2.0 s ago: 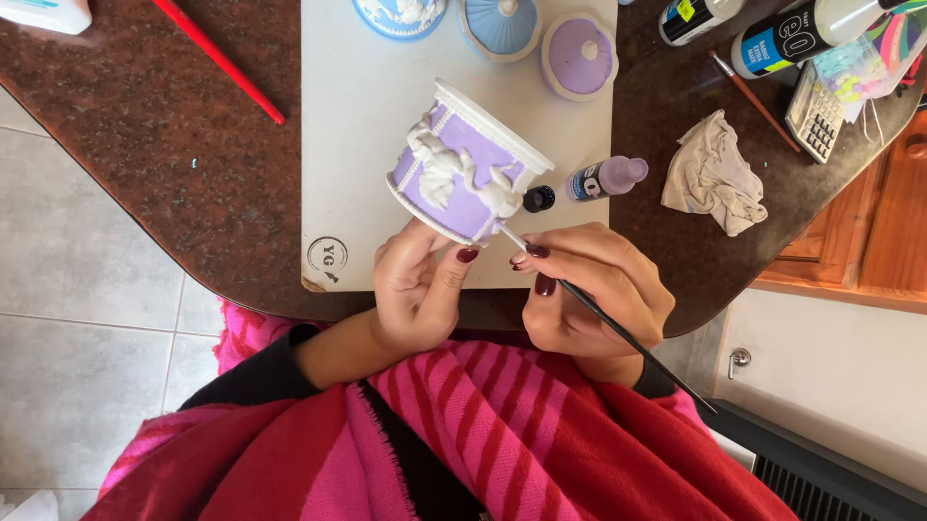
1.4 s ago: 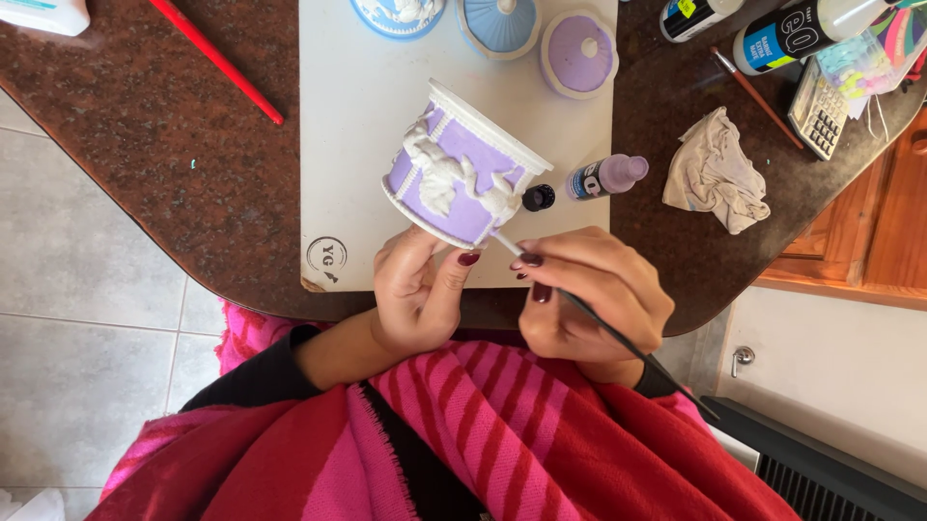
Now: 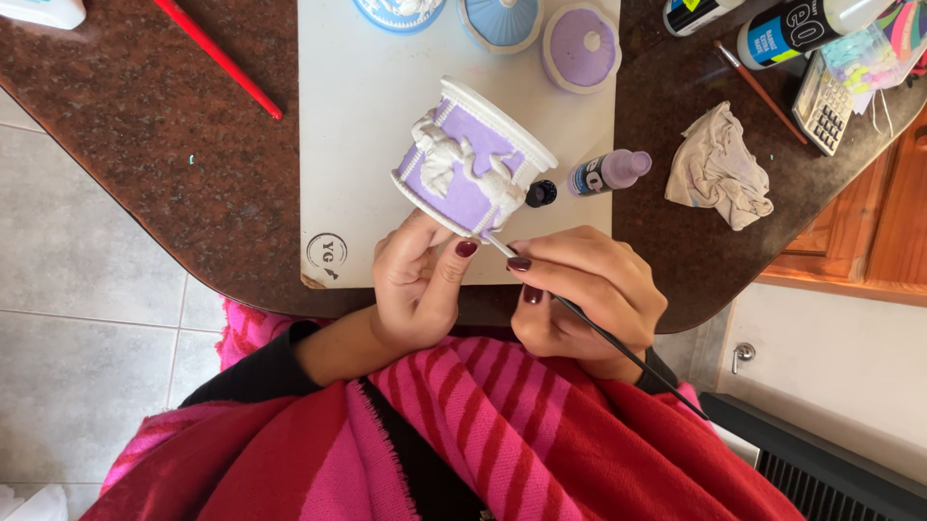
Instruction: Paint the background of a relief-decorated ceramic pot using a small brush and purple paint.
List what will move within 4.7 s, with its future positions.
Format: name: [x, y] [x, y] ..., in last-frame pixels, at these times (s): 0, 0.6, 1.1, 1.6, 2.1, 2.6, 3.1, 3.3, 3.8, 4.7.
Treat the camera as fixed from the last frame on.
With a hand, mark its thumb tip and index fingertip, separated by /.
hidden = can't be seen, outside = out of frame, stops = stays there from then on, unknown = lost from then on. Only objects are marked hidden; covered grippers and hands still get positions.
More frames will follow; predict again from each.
purple and white ceramic pot: [471, 162] [470, 161] [471, 160] [490, 152] [524, 206] [503, 153] [483, 183] [477, 183] [481, 180] [469, 159]
thin black paintbrush: [597, 327] [602, 323] [603, 319] [721, 236] [647, 200] [837, 301] [645, 393] [631, 389] [675, 372] [771, 125]
left hand: [465, 241]/[476, 210] [462, 240]/[469, 201] [463, 242]/[475, 209] [431, 169]/[468, 146] [458, 191]/[494, 174] [466, 230]/[490, 151] [455, 295]/[471, 242] [451, 297]/[463, 255] [452, 282]/[464, 245] [441, 229]/[457, 171]
right hand: [528, 265]/[528, 255] [536, 260]/[535, 250] [538, 259]/[541, 249] [699, 199]/[710, 157] [568, 275]/[617, 129] [817, 286]/[809, 207] [612, 359]/[638, 346] [606, 352]/[622, 346] [640, 359]/[674, 355] [728, 121]/[704, 140]

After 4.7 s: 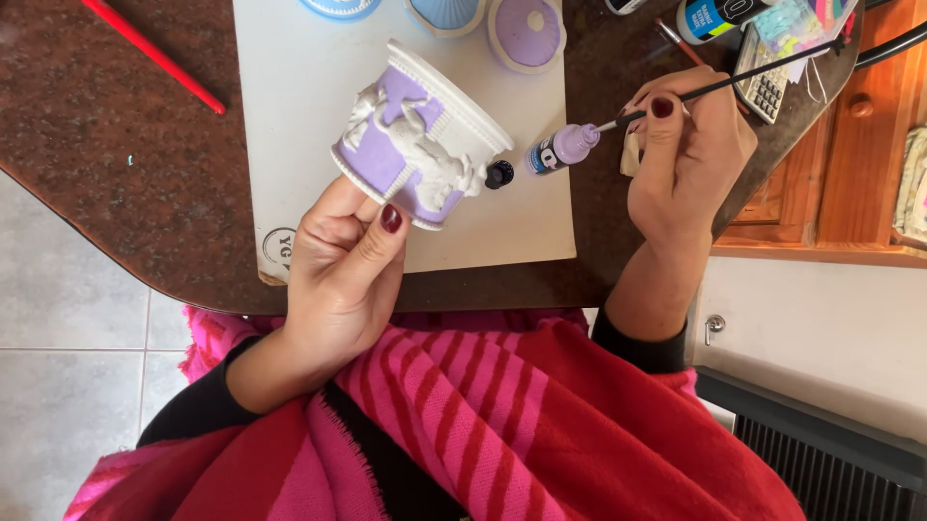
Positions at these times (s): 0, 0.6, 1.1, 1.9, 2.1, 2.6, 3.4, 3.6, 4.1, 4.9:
purple and white ceramic pot: [417, 140] [412, 138] [408, 136] [413, 136] [412, 135] [410, 134] [398, 123] stops
thin black paintbrush: [710, 88] [769, 146] [599, 305] [571, 304] [571, 305] [569, 305] [609, 330] [573, 308] [559, 300] [578, 313]
left hand: [395, 213]/[407, 155] [393, 214]/[402, 154] [394, 222]/[402, 157] [404, 225]/[405, 166] [402, 225]/[404, 162] [404, 225]/[406, 162] [391, 215]/[389, 151] stops
right hand: [668, 88]/[650, 109] [721, 222]/[762, 114] [568, 279]/[581, 260] [538, 277]/[548, 261] [537, 274]/[548, 259] [534, 274]/[545, 255] [599, 295]/[600, 287] [549, 270]/[553, 260] [529, 261]/[529, 246] [537, 292]/[549, 271]

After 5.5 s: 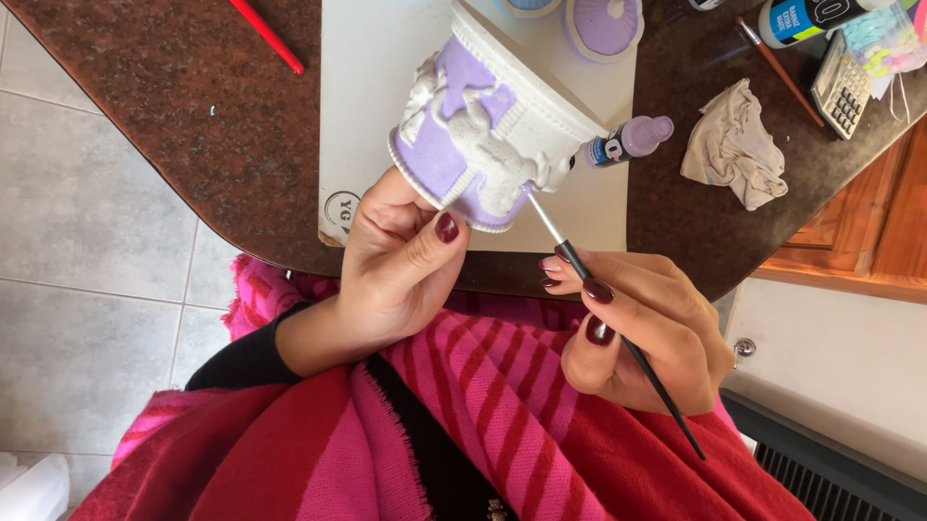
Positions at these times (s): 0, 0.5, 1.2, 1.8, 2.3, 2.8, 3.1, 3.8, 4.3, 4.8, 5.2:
thin black paintbrush: [616, 323] [616, 323] [619, 327] [623, 335] [621, 323] [613, 324] [609, 327] [624, 332] [630, 337] [617, 353] [616, 351]
right hand: [589, 305]/[603, 282] [591, 297]/[600, 277] [597, 300]/[609, 277] [600, 309]/[612, 290] [601, 296]/[614, 286] [592, 294]/[602, 280] [587, 299]/[593, 284] [605, 301]/[613, 286] [594, 303]/[607, 290] [593, 321]/[602, 305] [586, 315]/[593, 297]

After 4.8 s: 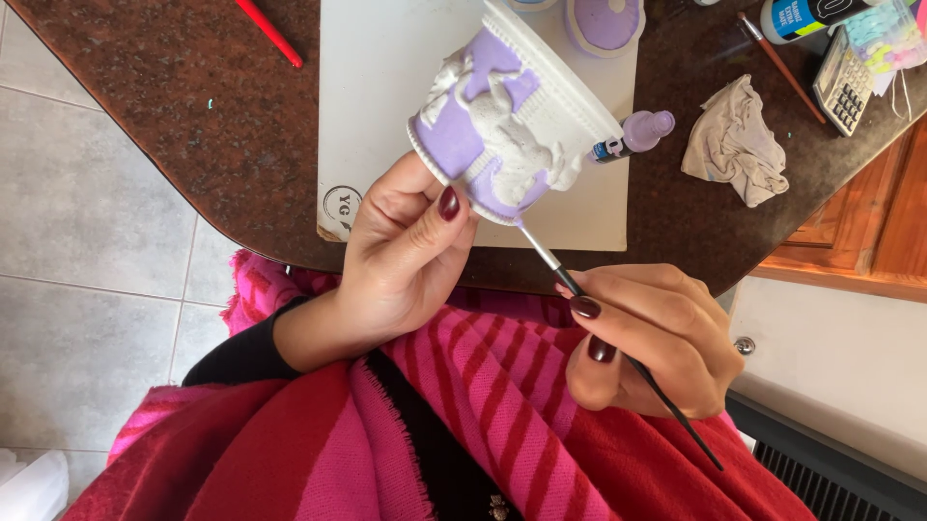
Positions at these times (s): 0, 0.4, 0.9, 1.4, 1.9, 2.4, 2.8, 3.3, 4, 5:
purple and white ceramic pot: [507, 119] [508, 118] [509, 118] [509, 121] [513, 126] [527, 153] [549, 191] [552, 194] [547, 195] [540, 194]
thin black paintbrush: [620, 344] [619, 342] [639, 339] [636, 339] [640, 337] [756, 139] [720, 74] [677, 100] [679, 94] [678, 89]
left hand: [453, 204]/[479, 160] [453, 206]/[480, 161] [451, 204]/[480, 164] [454, 204]/[481, 146] [439, 189]/[479, 146] [436, 146]/[495, 138] [457, 156]/[513, 148] [462, 159]/[510, 146] [460, 161]/[508, 145] [454, 163]/[499, 149]
right hand: [596, 313]/[605, 296] [589, 306]/[595, 288] [616, 311]/[626, 294] [592, 316]/[610, 289] [601, 296]/[609, 277] [802, 131]/[784, 112] [673, 118]/[634, 119] [615, 195]/[594, 189] [599, 187]/[586, 192] [625, 135]/[594, 141]

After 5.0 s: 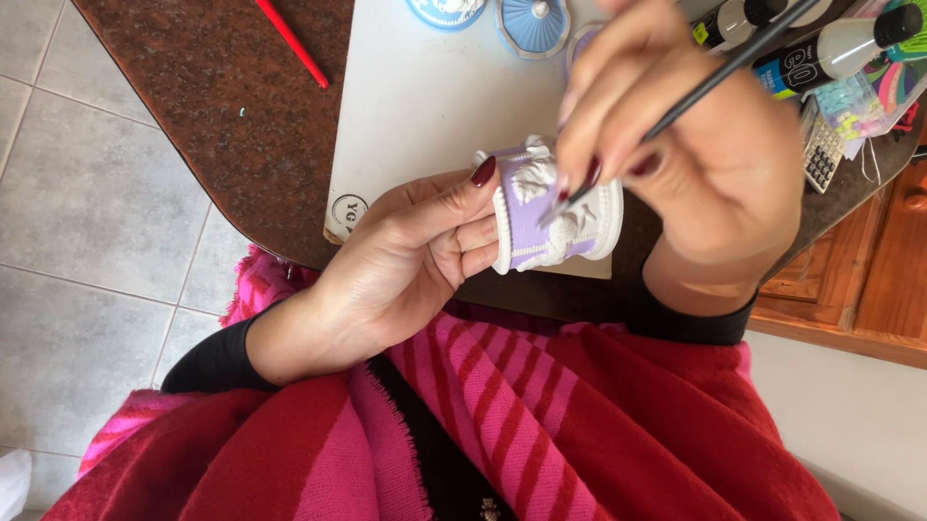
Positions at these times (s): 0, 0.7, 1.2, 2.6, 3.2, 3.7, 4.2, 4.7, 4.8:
purple and white ceramic pot: [553, 208] [529, 130] [495, 133] [513, 164] stops
thin black paintbrush: [678, 110] [770, 153] [799, 167] [706, 299] [669, 281] [670, 276] [665, 275] [665, 278] [659, 280]
left hand: [479, 175]/[519, 167] [453, 185]/[492, 120] [464, 198]/[477, 155] [485, 243]/[504, 206] [487, 242]/[498, 220] stops
right hand: [635, 142]/[607, 153] [854, 171]/[845, 120] [781, 159]/[758, 160] [653, 250]/[695, 275] [626, 235]/[647, 254] [629, 226]/[645, 248] [615, 234]/[637, 247] [616, 238]/[637, 250] [618, 234]/[633, 255]

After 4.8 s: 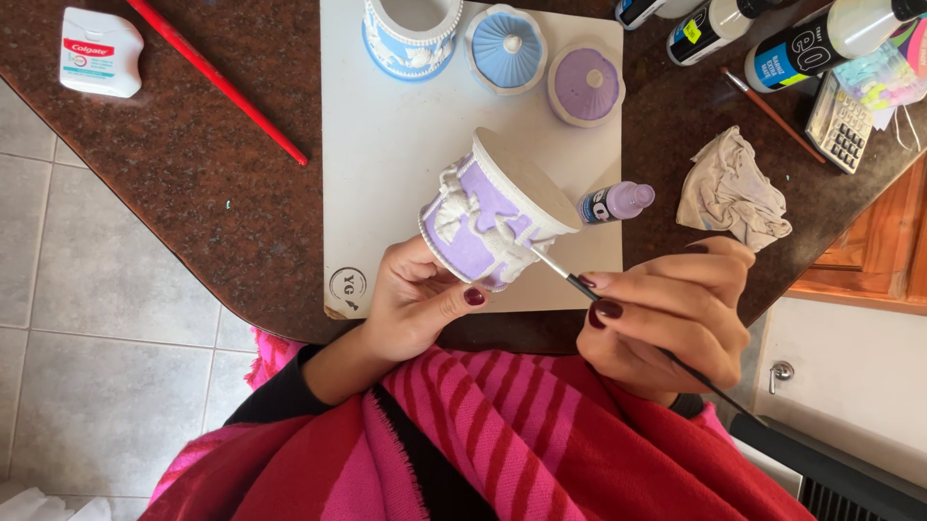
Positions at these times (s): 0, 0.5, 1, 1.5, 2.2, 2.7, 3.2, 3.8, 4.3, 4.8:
purple and white ceramic pot: [495, 211] [495, 210] [494, 209] [491, 209] [490, 208] [490, 208] [524, 240] [585, 276] [561, 180] [536, 148]
thin black paintbrush: [647, 334] [649, 332] [655, 335] [656, 336] [659, 338] [670, 339] [711, 208] [722, 199] [799, 168] [769, 171]
left hand: [479, 292]/[489, 268] [477, 291]/[487, 264] [477, 289]/[487, 264] [475, 287]/[485, 263] [477, 290]/[487, 261] [476, 289]/[486, 263] [465, 249]/[492, 244] [542, 365]/[539, 203] [544, 222]/[560, 135] [541, 184]/[525, 99]
right hand: [603, 283]/[617, 311] [599, 284]/[617, 306] [615, 287]/[625, 310] [604, 292]/[624, 307] [607, 284]/[629, 306] [638, 291]/[647, 314] [605, 315]/[676, 174] [604, 333]/[681, 182] [800, 169]/[762, 179] [714, 168]/[691, 178]

